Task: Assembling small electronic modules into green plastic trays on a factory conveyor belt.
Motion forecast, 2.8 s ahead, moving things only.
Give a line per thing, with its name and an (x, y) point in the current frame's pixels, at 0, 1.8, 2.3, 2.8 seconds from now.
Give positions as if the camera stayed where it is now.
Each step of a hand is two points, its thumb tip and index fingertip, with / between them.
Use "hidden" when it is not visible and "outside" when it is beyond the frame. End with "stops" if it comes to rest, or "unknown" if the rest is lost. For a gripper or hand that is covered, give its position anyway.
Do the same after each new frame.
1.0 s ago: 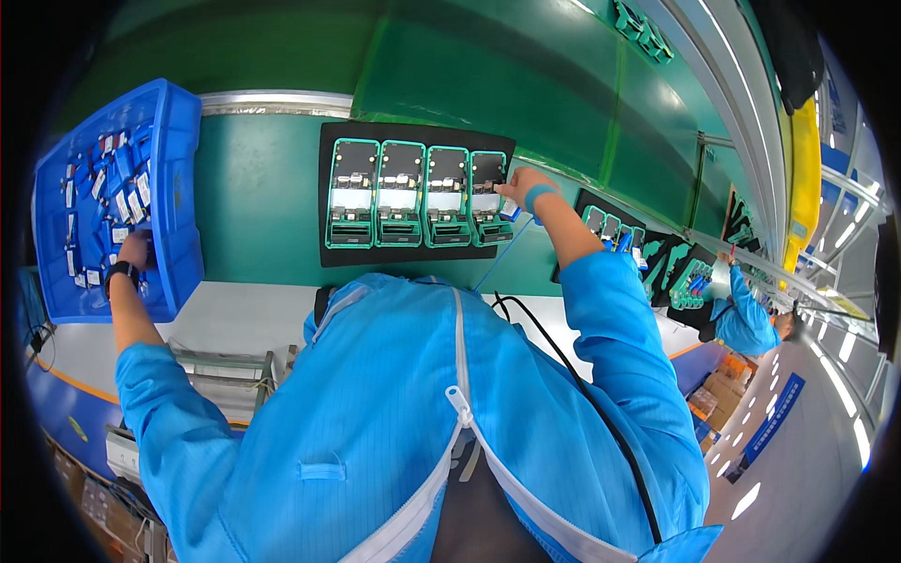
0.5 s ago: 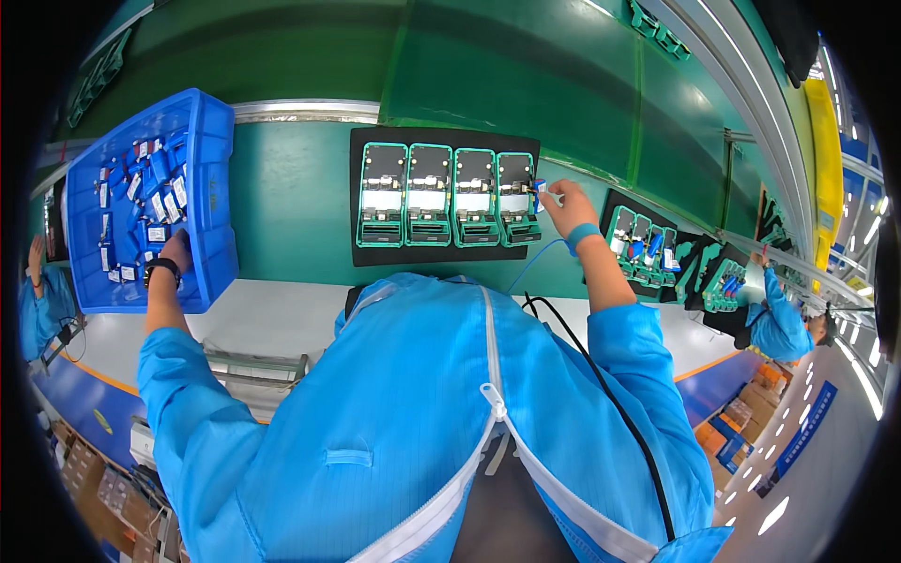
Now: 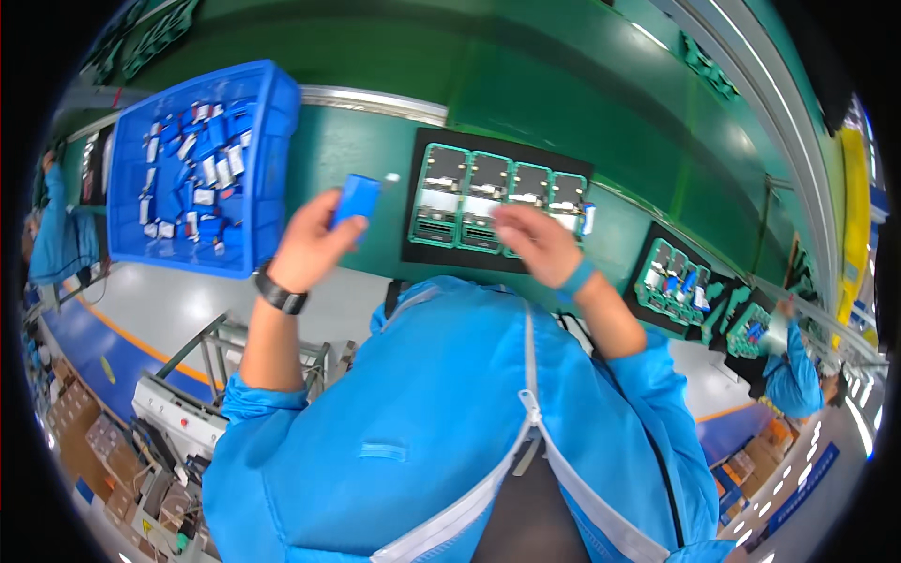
blue battery pack with wire connector: (356, 201) (555, 228) (610, 252) (610, 252)
left hand: (356, 221)/(355, 215) (256, 122)/(248, 124) (210, 169)/(210, 162) (461, 244)/(455, 236)
right hand: (506, 231)/(499, 215) (540, 201)/(552, 199) (497, 199)/(501, 194) (460, 251)/(458, 248)

